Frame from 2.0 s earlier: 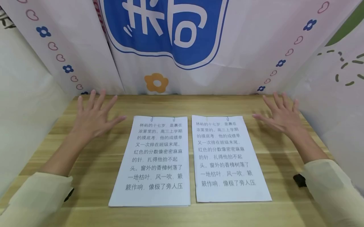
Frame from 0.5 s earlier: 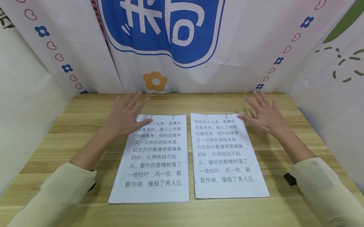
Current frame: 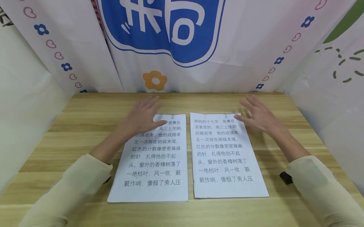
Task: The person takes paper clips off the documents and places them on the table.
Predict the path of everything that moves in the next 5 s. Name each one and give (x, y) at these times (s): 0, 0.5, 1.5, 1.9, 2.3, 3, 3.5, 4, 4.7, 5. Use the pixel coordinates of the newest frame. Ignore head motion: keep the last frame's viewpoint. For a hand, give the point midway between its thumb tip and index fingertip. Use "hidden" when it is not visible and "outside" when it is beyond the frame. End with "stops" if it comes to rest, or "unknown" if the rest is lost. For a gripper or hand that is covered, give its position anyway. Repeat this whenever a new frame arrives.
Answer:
left hand: (160, 112) (174, 112) (187, 114) (189, 115) (191, 116) (191, 117) (190, 117) (191, 113) stops
right hand: (233, 108) (230, 112) (230, 113) (231, 115) (230, 116) (228, 116) (230, 116) (232, 114) (234, 111) (230, 109)

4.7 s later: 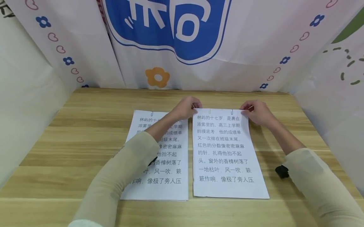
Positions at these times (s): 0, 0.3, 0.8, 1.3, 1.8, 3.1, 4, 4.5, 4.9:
right hand: (237, 111) (233, 109) (229, 108) stops

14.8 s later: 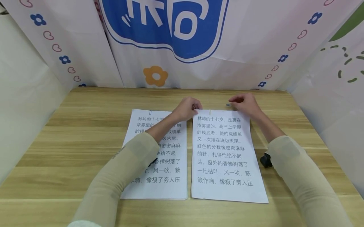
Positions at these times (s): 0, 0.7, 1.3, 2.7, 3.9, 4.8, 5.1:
right hand: (225, 102) (216, 103) (208, 106) (203, 109) stops

